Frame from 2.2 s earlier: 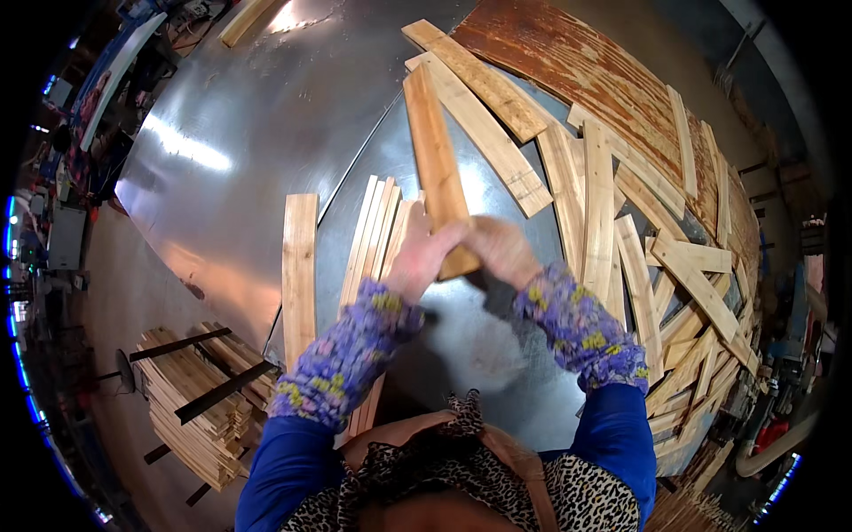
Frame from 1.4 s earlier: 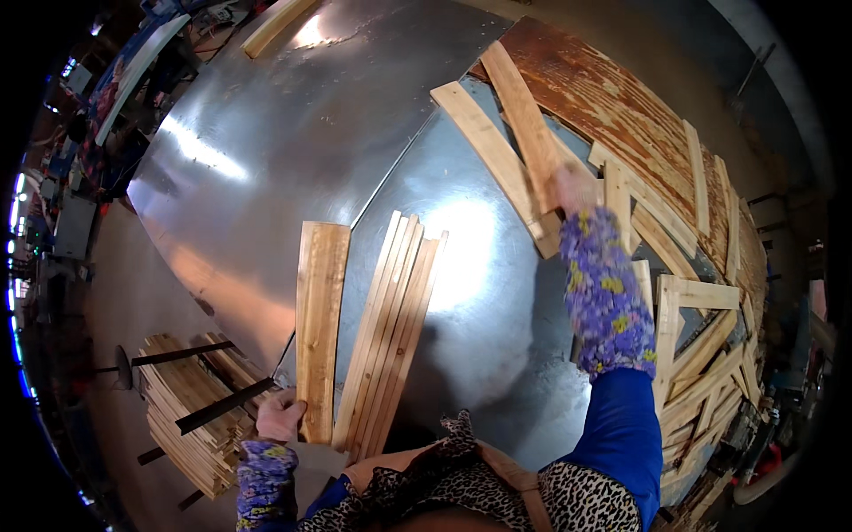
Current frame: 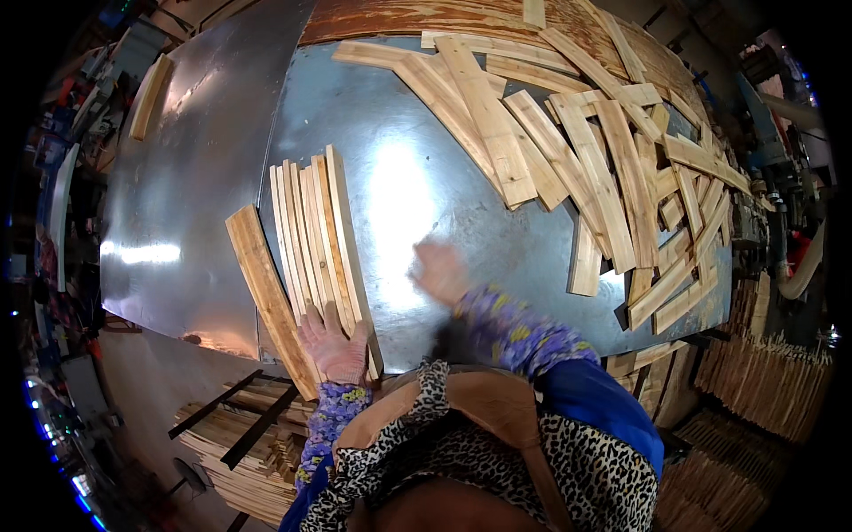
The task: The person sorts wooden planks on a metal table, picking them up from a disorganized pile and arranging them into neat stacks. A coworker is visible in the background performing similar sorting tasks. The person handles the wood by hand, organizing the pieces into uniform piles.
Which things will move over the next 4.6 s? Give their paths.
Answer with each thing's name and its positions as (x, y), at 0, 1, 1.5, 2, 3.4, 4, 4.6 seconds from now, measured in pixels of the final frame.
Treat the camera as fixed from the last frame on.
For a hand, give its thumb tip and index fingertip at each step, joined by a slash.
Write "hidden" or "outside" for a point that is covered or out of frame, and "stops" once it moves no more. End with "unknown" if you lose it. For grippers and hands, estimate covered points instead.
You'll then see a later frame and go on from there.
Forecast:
pale knotted wooden plank: (486, 120) (374, 229) (364, 239) (352, 233) hidden hidden hidden
pale wooden plank: (446, 122) (469, 129) (375, 245) (367, 236) hidden hidden hidden
wide pale knotted plank: hidden hidden (496, 124) (440, 97) (399, 219) (281, 242) (262, 276)
left hand: (360, 326)/(327, 304) (383, 335)/(362, 307) (386, 314)/(354, 286) (387, 309)/(352, 277) (386, 227)/(381, 213) (291, 300)/(252, 275) (293, 305)/(252, 299)
right hand: (410, 274)/(414, 245) (503, 171)/(497, 162) (394, 322)/(398, 324) (471, 137)/(474, 112) (410, 207)/(387, 217) (487, 128)/(493, 103) (537, 94)/(543, 74)

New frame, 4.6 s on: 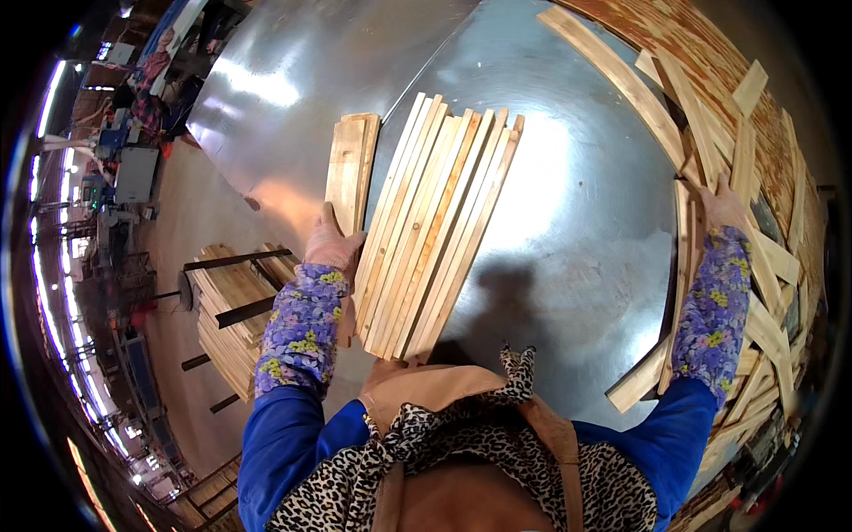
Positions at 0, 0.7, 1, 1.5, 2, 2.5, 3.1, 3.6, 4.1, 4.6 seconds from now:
wide pale knotted plank: (346, 193) (443, 186) (671, 358) (608, 490) (627, 465) (610, 487) (610, 487) (633, 460) hidden hidden
light tan wooden plank: (692, 120) (472, 265) (514, 277) stops
pale streaked wooden plank: hidden (663, 327) (663, 327) (682, 318) (667, 295) (671, 269) (661, 251) (659, 255) (668, 286) (628, 333)
left hand: (362, 236)/(325, 206) (472, 206)/(425, 127) (610, 301)/(613, 237) (604, 325)/(594, 289) (596, 309)/(576, 269) (598, 294)/(577, 258) (597, 285)/(584, 257) (604, 295)/(597, 269) (589, 350)/(579, 324) (560, 403)/(557, 365)
right hand: (706, 188)/(722, 172) (475, 301)/(480, 272) (595, 389)/(610, 373) (597, 485)/(593, 483) (614, 461)/(610, 458) (627, 459)/(622, 473) (624, 472)/(615, 480) (629, 464)/(628, 465) (621, 476)/(623, 471) (599, 360)/(595, 334)

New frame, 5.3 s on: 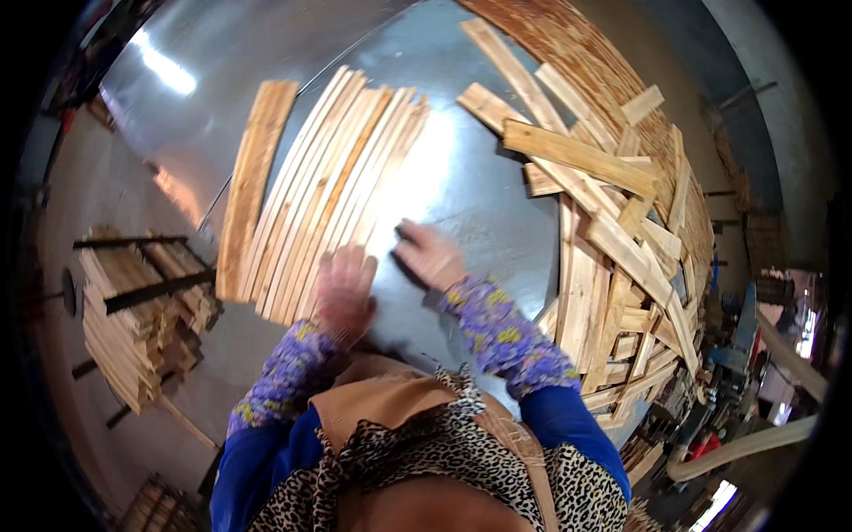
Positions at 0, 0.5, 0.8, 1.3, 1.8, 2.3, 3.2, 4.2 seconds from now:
light tan wooden plank: (373, 199) (395, 187) (395, 187) hidden hidden hidden hidden hidden
pale streaked wooden plank: (386, 206) (413, 191) (413, 191) hidden hidden hidden hidden hidden
yellowish wooden plank: (579, 157) (581, 177) (551, 193) (415, 110) (319, 110) (142, 198) (281, 517) hidden
beige knotted wooden plank: (546, 157) (506, 146) (512, 163) (523, 152) (413, 235) (404, 237) stops
pale wooden plank: (632, 262) (632, 262) (632, 262) (632, 262) (632, 262) (532, 225) (486, 246) (391, 260)
left hand: (376, 296)/(373, 263) (473, 245)/(475, 193) (480, 242)/(468, 201) (359, 234)/(314, 182) (300, 231)/(252, 195) (196, 278)/(175, 274) (292, 483)/(292, 487) (359, 318)/(360, 293)
right hand: (413, 242)/(416, 217) (529, 198)/(523, 160) (547, 223)/(576, 189) (565, 219)/(582, 194) (392, 295)/(408, 274) (549, 267)/(564, 237) (484, 169)/(492, 174) (422, 235)/(396, 234)

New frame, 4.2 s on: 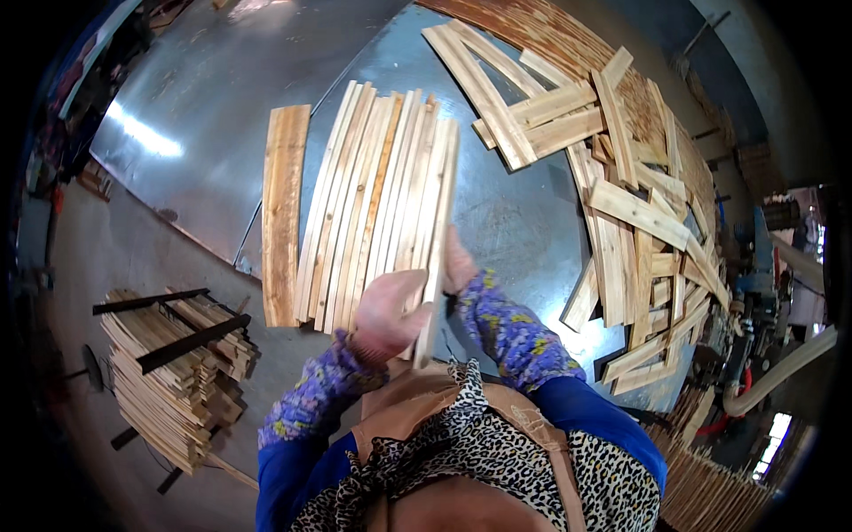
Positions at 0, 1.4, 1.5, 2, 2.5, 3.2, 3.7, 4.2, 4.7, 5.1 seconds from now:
pale wooden plank: (437, 239) (399, 209) hidden hidden hidden hidden hidden hidden hidden hidden
beige wooden plank: (479, 96) (430, 218) (411, 221) (407, 218) hidden hidden hidden hidden hidden hidden
smooth cream wooden plank: hidden (481, 210) (483, 238) (491, 238) (443, 131) (378, 13) stops
wide plank with dark bark streak: hidden hidden hidden (536, 170) (536, 170) (549, 192) (298, 109) (255, 193) (262, 193) (311, 125)
cream wooden plank: hidden hidden hidden (584, 255) (584, 255) (584, 255) (577, 209) (409, 223) stops
light wooden plank: hidden hidden hidden hidden hidden hidden (544, 101) (544, 101) (543, 96) (435, 209)
left hand: (418, 305)/(414, 280) (446, 294)/(427, 275) (437, 287)/(419, 273) (463, 277)/(439, 269) (452, 176)/(421, 171) (525, 145)/(550, 130) (279, 117)/(261, 109) (247, 207)/(253, 212) (244, 209)/(248, 205) (291, 123)/(289, 123)
right hand: (448, 220)/(421, 228) (485, 160)/(489, 137) (489, 195)/(491, 169) (502, 257)/(521, 235) (574, 200)/(603, 193) (601, 237)/(567, 220) (544, 264)/(578, 249) (436, 245)/(443, 222) (548, 160)/(569, 147) (419, 309)/(425, 267)

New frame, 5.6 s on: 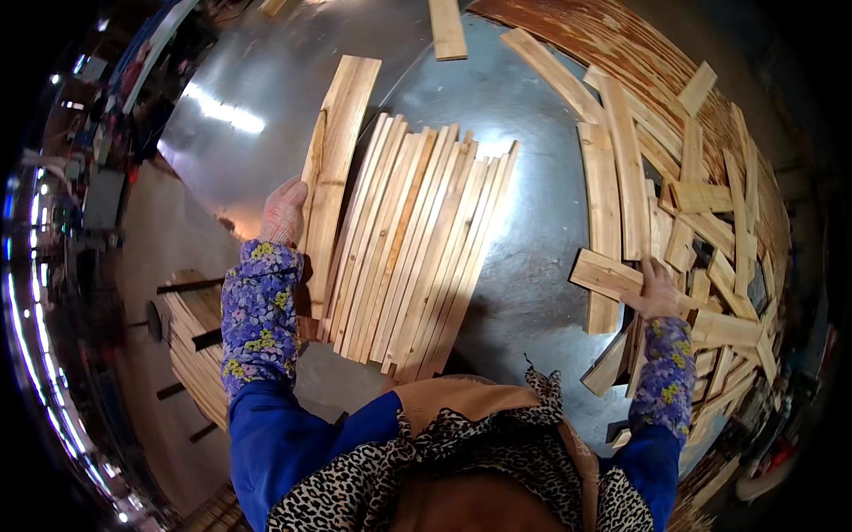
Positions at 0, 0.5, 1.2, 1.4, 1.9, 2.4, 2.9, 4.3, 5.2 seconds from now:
wide plank with dark bark streak: (333, 173) (266, 302) (315, 484) (312, 475) hidden hidden hidden hidden hidden
tan knotted wooden plank: (659, 299) hidden hidden hidden (481, 339) (469, 291) (471, 258) (495, 248) hidden
pale grain-striped plank: (600, 219) (600, 219) (600, 219) (600, 219) (600, 219) (600, 219) (600, 215) (568, 192) (491, 258)
long pale wooden plank: (552, 76) (552, 76) (552, 76) (552, 76) (552, 76) (552, 76) hidden (577, 88) (511, 256)
left hand: (307, 179)/(316, 173) (253, 329)/(256, 318) (318, 503)/(326, 496) (306, 487)/(312, 485) (283, 468)/(274, 468) (347, 437)/(334, 428) (462, 361)/(455, 348) (547, 281)/(546, 273) (481, 363)/(472, 333)
right hand: (624, 300)/(644, 257) (624, 295)/(640, 253) (407, 367)/(412, 338) (399, 354)/(410, 332) (471, 316)/(459, 310) (524, 309)/(554, 288) (603, 306)/(615, 288) (599, 166)/(616, 144) (485, 339)/(488, 329)

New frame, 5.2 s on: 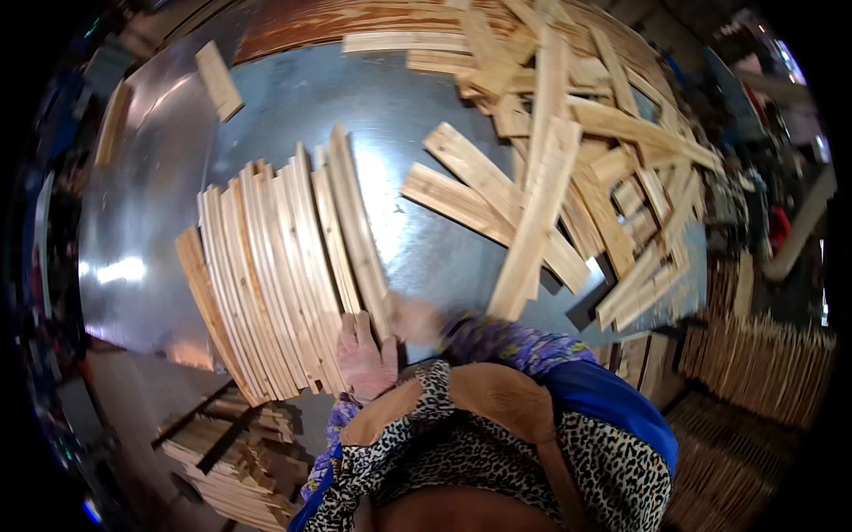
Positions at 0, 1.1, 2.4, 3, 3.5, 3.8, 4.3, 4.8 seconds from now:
long pale wooden plank: (359, 233) (335, 265) hidden hidden hidden hidden hidden hidden
wooden plank with gray bands: (535, 219) (425, 232) (322, 254) (342, 232) (352, 225) (377, 187) (666, 305) (600, 353)
golden-brown wooden plank: (632, 129) (632, 129) (632, 129) (425, 193) (532, 61) hidden hidden hidden
pale knotted wooden plank: hidden hidden hidden (621, 147) (621, 147) (621, 147) (621, 147) (631, 175)
left hand: (390, 336)/(364, 317) (412, 328)/(403, 320) (361, 337)/(350, 331) (367, 321)/(357, 316) (365, 312)/(362, 306) (389, 289)/(383, 274) (481, 225)/(455, 193) (502, 205)/(461, 192)
right hand: (390, 315)/(392, 304) (452, 108)/(458, 116) (408, 166)/(436, 159) (431, 229)/(400, 210) (540, 73)/(539, 75) (450, 154)/(449, 156) (646, 330)/(652, 324) (615, 349)/(609, 354)

